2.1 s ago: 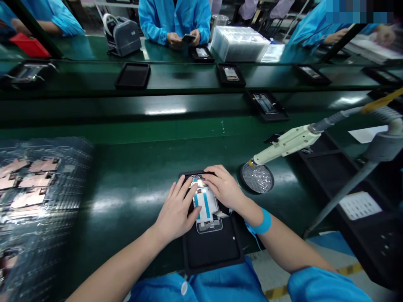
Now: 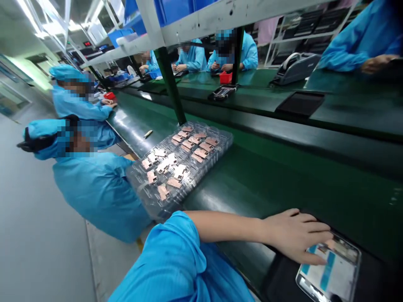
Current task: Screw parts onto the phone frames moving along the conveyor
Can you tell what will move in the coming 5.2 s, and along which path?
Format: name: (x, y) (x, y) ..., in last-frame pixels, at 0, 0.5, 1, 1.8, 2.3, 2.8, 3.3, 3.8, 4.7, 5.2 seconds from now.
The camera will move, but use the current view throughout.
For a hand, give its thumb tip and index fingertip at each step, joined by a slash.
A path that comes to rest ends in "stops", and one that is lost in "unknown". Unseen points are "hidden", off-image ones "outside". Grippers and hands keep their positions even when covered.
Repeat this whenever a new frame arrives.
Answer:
black tray with phone frame: (324, 273) (324, 273) (324, 273) (324, 273) (324, 273) (324, 273) (324, 273) (324, 273) (339, 253) (324, 156)
left hand: (330, 260)/(331, 235) (350, 270)/(344, 251) (336, 253)/(345, 241) (337, 247)/(352, 242) (336, 247)/(350, 241) (345, 262)/(356, 264) (345, 274)/(363, 268) (344, 276)/(363, 269) outside (314, 173)/(301, 170)

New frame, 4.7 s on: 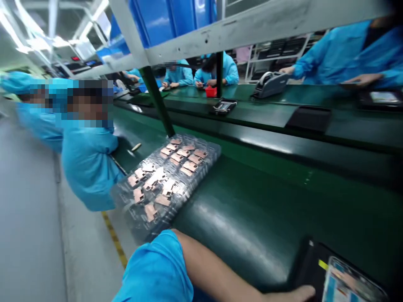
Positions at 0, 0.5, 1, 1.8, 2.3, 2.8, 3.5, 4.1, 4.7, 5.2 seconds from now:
black tray with phone frame: (340, 277) (321, 173) outside stops
black tray with phone frame: outside outside outside (341, 198) (298, 242) (299, 244) (304, 247) stops
left hand: outside (303, 185)/(290, 181) (332, 185)/(337, 178) (320, 219)/(317, 212) (267, 265)/(267, 261) (265, 264)/(266, 260) unknown

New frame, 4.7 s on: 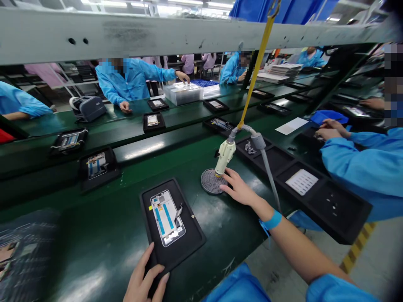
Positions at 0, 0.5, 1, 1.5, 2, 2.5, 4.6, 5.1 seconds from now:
left hand: (161, 275)/(162, 268) (161, 274)/(162, 267) (161, 274)/(162, 267) (162, 282)/(163, 277) (161, 282)/(161, 275) (162, 279)/(162, 274) unknown
right hand: (219, 186)/(217, 174) (217, 188)/(220, 177) (214, 185)/(216, 173) (214, 193)/(217, 173) (222, 194)/(222, 192) (217, 200)/(222, 173) unknown

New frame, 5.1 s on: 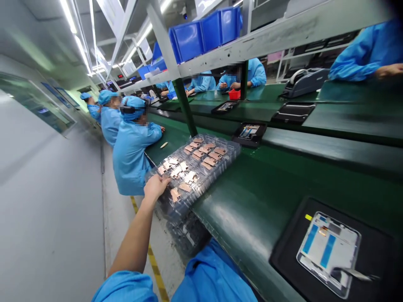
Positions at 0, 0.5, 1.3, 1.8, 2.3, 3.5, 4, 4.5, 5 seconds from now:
black tray with phone frame: (331, 256) (331, 256) (317, 251) (322, 273) stops
copper-foil cover plate: (166, 179) (215, 192) (347, 210) (330, 229) (328, 232) (332, 232) (330, 233) outside outside
left hand: (169, 178)/(163, 183) (212, 185)/(206, 179) (334, 210)/(323, 212) (309, 239)/(320, 234) (310, 242)/(321, 238) (312, 243)/(330, 232) (311, 242)/(328, 231) (327, 243)/(337, 226) (378, 273)/(387, 252)

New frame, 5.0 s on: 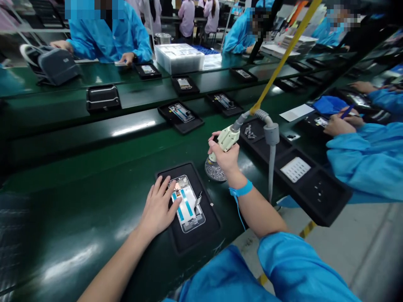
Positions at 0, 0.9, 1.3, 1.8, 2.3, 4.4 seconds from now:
black tray with phone frame: (188, 206) (188, 206) (188, 206) (188, 206) (188, 206) (108, 174)
pale green electric screwdriver: (225, 141) (222, 141) (232, 146) (191, 164) (189, 164) (233, 158)
left hand: (180, 197)/(176, 181) (180, 197)/(177, 182) (181, 198)/(184, 186) (182, 199)/(185, 187) (182, 200)/(185, 188) (135, 194)/(135, 182)
right hand: (210, 140)/(212, 135) (207, 139)/(211, 135) (207, 146)/(210, 138) (170, 168)/(173, 159) (168, 170)/(172, 160) (212, 158)/(215, 155)

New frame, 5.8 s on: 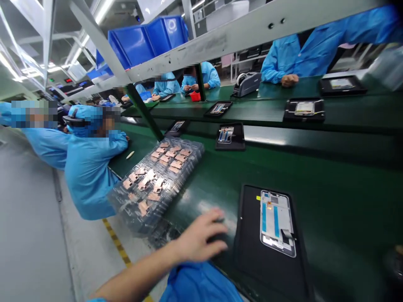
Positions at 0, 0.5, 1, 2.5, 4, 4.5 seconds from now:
black tray with phone frame: (272, 237) (272, 237) hidden (273, 261) stops
copper-foil cover plate: (158, 185) (156, 184) (230, 219) (290, 226) (290, 230) (290, 230)
left hand: (220, 245)/(222, 229) (162, 185)/(155, 192) (219, 204)/(218, 200) (269, 243)/(278, 235) (268, 244)/(282, 226) (278, 238)/(285, 224)

